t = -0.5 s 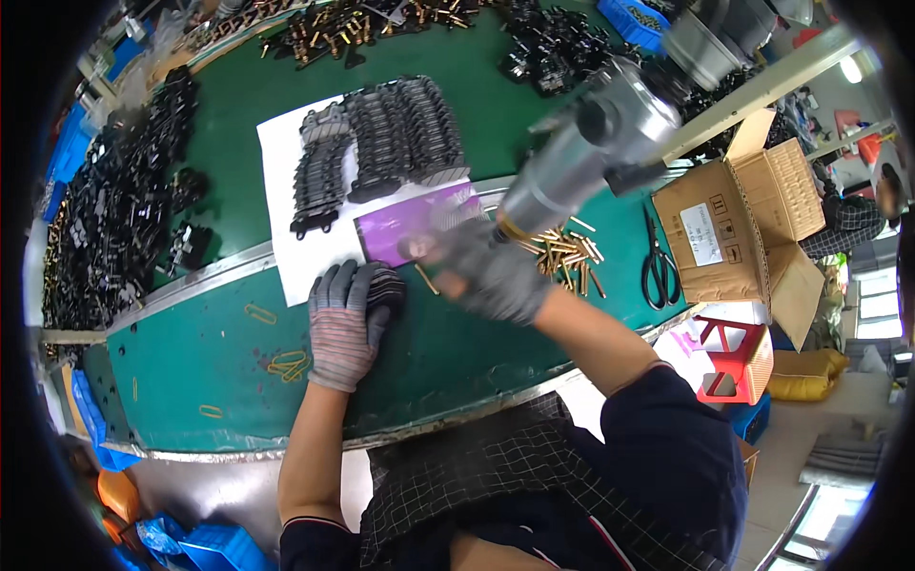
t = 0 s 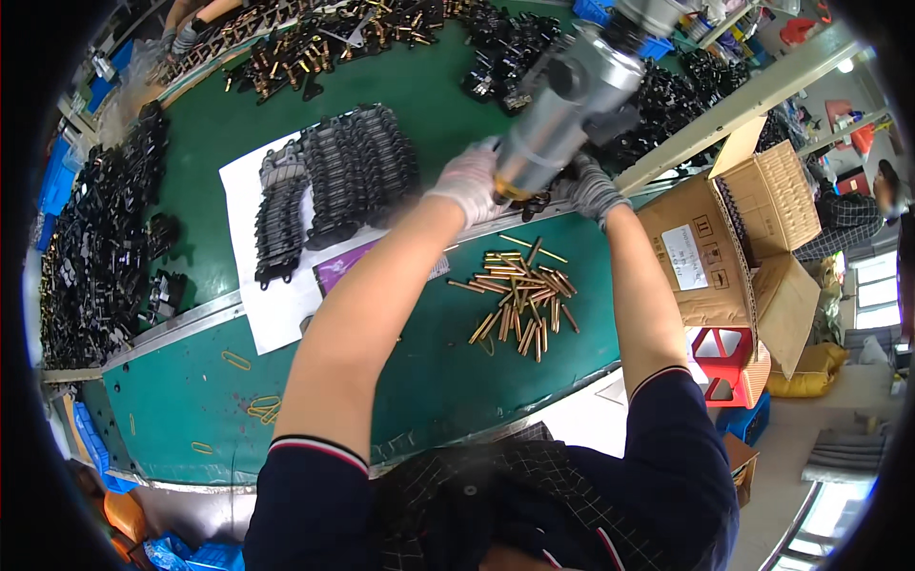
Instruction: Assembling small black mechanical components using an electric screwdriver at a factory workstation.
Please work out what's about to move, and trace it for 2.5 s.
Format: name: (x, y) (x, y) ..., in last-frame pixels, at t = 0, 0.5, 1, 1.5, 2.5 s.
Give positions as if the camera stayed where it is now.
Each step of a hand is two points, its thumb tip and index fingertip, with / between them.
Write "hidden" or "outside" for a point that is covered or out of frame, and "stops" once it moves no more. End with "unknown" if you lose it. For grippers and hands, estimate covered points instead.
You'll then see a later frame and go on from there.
silver electric screwdriver: (565, 111) (565, 111) (565, 111) (565, 111) (453, 191)
stack of black mechanical components: (526, 200) (406, 317) (228, 401) (213, 420) (213, 420)
stack of black mechanical components: (566, 181) (539, 195) (354, 381) (271, 393) (331, 392)
left hand: (515, 183)/(515, 159) (391, 294)/(420, 278) (213, 403)/(215, 383) (215, 427)/(201, 408) (260, 361)/(323, 330)
right hand: (565, 181)/(570, 147) (564, 206)/(541, 194) (366, 369)/(339, 349) (303, 385)/(268, 387) (280, 343)/(226, 270)

